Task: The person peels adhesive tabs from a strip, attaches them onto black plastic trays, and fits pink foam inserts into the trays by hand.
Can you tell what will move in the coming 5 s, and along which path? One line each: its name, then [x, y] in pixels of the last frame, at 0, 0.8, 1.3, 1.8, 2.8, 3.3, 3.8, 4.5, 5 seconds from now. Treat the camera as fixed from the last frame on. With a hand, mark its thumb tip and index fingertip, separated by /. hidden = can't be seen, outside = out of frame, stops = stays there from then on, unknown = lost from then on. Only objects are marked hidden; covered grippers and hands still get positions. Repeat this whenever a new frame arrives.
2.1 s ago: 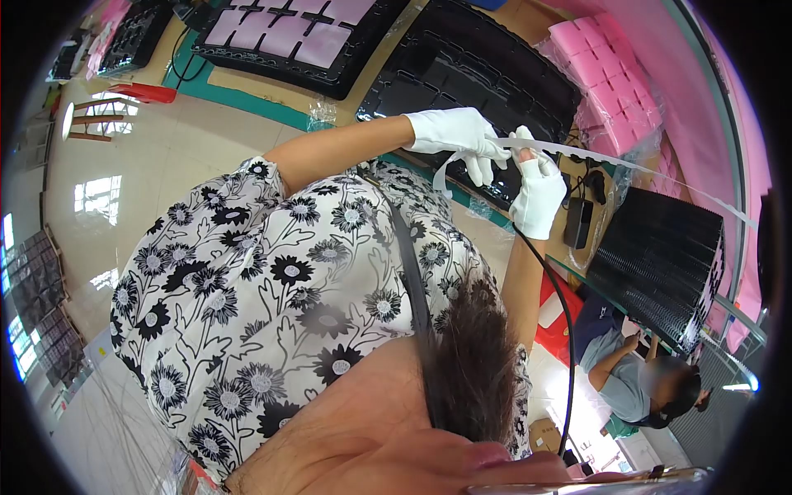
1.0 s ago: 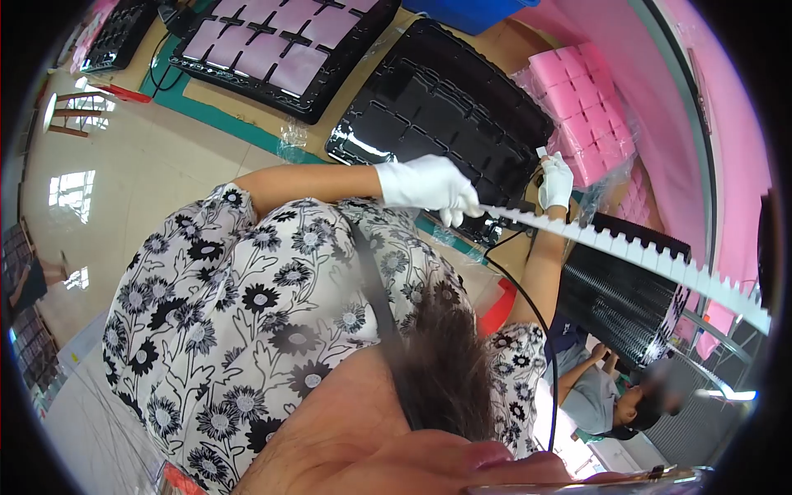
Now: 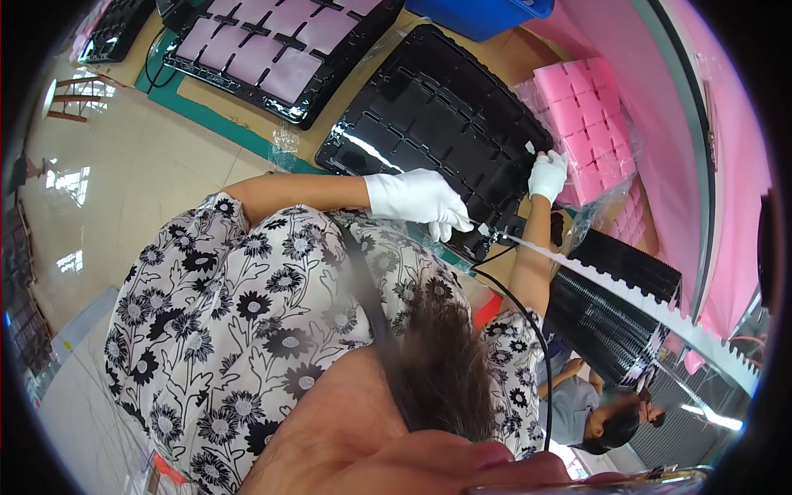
white notched strip of adhesive tabs: [606, 283] [565, 265] [563, 268] [573, 264] [580, 236] [592, 253] [570, 250] [571, 238] [577, 263]
small white adhesive tab: hidden hidden hidden [459, 302] [444, 72] [417, 54] stops
left hand: [460, 225]/[462, 230] [482, 226]/[469, 226] [490, 222]/[482, 223] [486, 206]/[484, 206] [470, 213]/[480, 217] [485, 217]/[485, 223] [493, 212]/[481, 219] [482, 188]/[479, 194] [475, 196]/[488, 200]
right hand: [543, 154]/[546, 154] [496, 220]/[504, 205] [497, 219]/[502, 205] [495, 221]/[499, 211] [463, 79]/[476, 69] [488, 108]/[491, 101] [510, 215]/[516, 197] [503, 198]/[504, 192] [503, 230]/[504, 216]

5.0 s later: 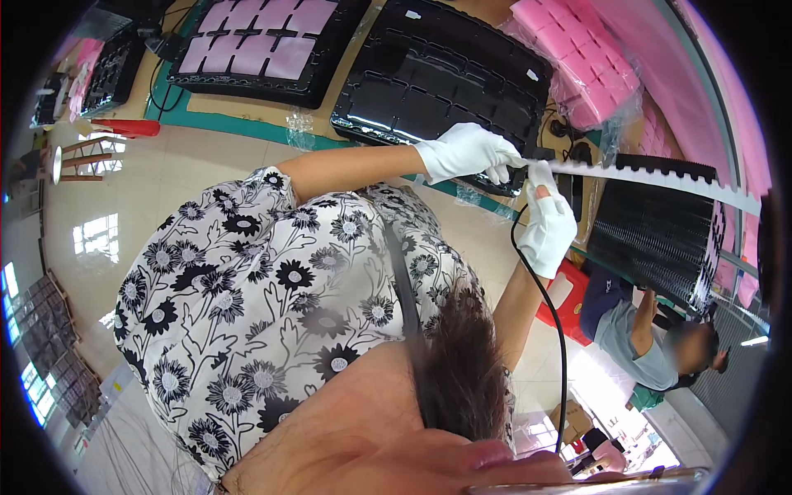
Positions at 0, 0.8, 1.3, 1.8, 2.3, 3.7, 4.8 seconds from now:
white notched strip of adhesive tabs: [619, 174] [599, 140] stops
small white adhesive tab: [540, 172] [411, 104] [413, 119] [415, 129] [408, 139] [408, 139] [414, 147]
left hand: [507, 161]/[520, 163] [373, 92]/[369, 70] [408, 116]/[403, 88] [421, 120]/[411, 82] [421, 117]/[406, 79] [406, 111]/[402, 90] [385, 105]/[394, 93]
right hand: [542, 186]/[539, 174] [426, 112]/[425, 114] [430, 125]/[432, 127] [428, 131]/[434, 136] [434, 140]/[434, 126] [438, 123]/[435, 117] [425, 148]/[425, 141]

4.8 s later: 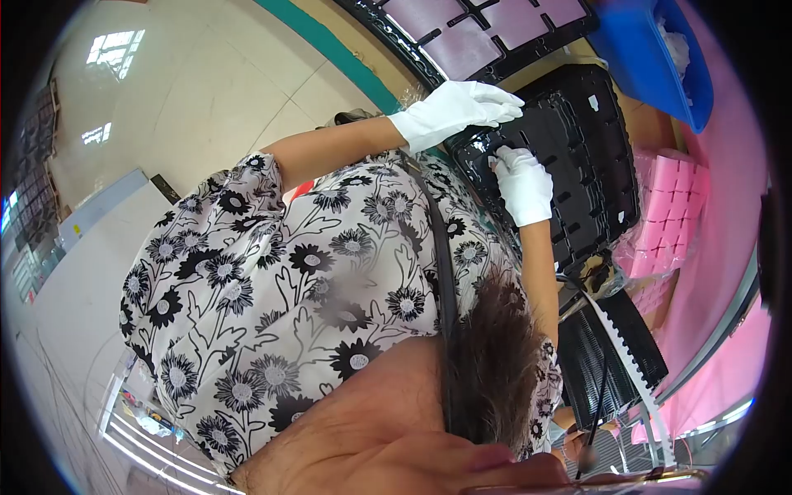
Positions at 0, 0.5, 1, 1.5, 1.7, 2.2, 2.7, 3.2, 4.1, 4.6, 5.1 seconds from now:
white notched strip of adhesive tabs: [625, 356] [625, 356] [625, 356] [625, 356] [625, 356] [657, 301] [662, 294] [652, 306] [659, 309] [665, 313] [655, 313]
small white adhesive tab: [493, 160] [660, 98] hidden hidden hidden hidden hidden hidden hidden hidden hidden
left hand: [507, 111]/[521, 104] [507, 108]/[517, 108] [525, 123]/[536, 120] [594, 285]/[618, 261] [585, 313]/[612, 290] [579, 291]/[583, 280] [591, 300]/[587, 291] [579, 302]/[576, 295] [578, 308]/[578, 300] [577, 308]/[578, 303] [572, 300]/[565, 289]
right hand: [497, 161]/[502, 153] [655, 104]/[647, 99] [641, 127]/[647, 117] [507, 285]/[509, 279] [559, 322]/[567, 317] [571, 255]/[570, 250] [581, 307]/[593, 306] [596, 312]/[607, 317] [590, 307]/[600, 312] [598, 312]/[607, 312] [597, 292]/[582, 293]

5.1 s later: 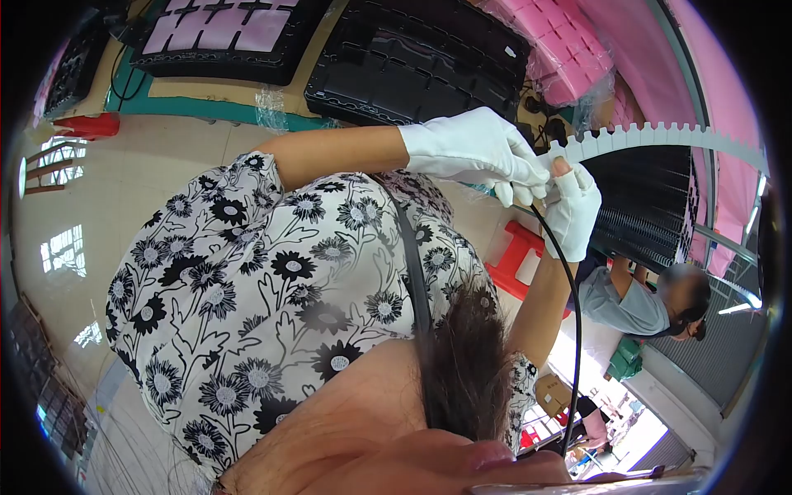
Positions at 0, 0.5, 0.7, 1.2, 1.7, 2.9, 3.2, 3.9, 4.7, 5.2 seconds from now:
white notched strip of adhesive tabs: [625, 139] [631, 151] [633, 145] [622, 148] [619, 144] [616, 141] [611, 144] [618, 147] [616, 136] [575, 141]
small white adhesive tab: hidden hidden hidden hidden hidden hidden hidden hidden [558, 207] [433, 100]
left hand: [540, 179]/[531, 181] [527, 187]/[529, 160] [535, 168]/[536, 166] [508, 162]/[513, 186] [525, 189]/[527, 181] [529, 193]/[546, 189] [516, 191]/[537, 188] [515, 189]/[533, 186] [517, 176]/[524, 147] [384, 84]/[390, 81]
right hand: [559, 161]/[550, 174] [576, 158]/[562, 161] [573, 164]/[564, 156] [564, 156]/[550, 126] [570, 142]/[560, 136] [547, 182]/[552, 178] [545, 187]/[546, 180] [545, 184]/[548, 174] [560, 221]/[551, 216] [444, 112]/[438, 110]

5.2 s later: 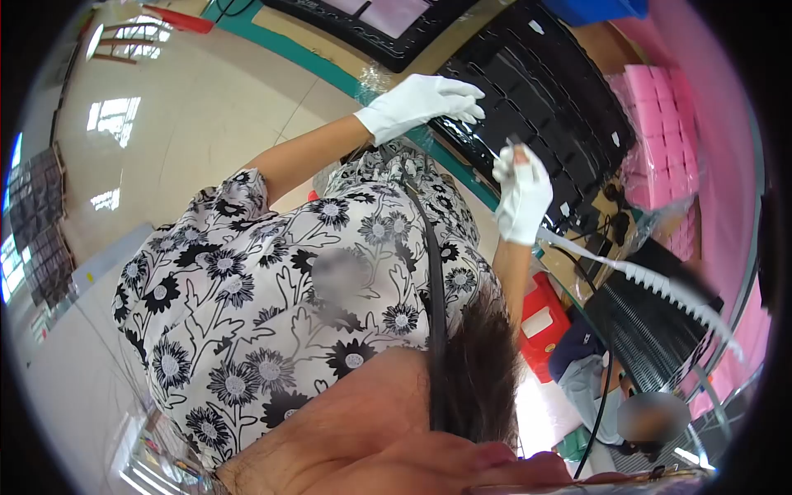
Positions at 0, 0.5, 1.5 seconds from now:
small white adhesive tab: [515, 141] [486, 141] [475, 154]
left hand: [474, 107]/[481, 104] [445, 112]/[454, 105] [463, 125]/[472, 100]
right hand: [519, 159]/[515, 153] [496, 151]/[488, 142] [478, 168]/[473, 155]

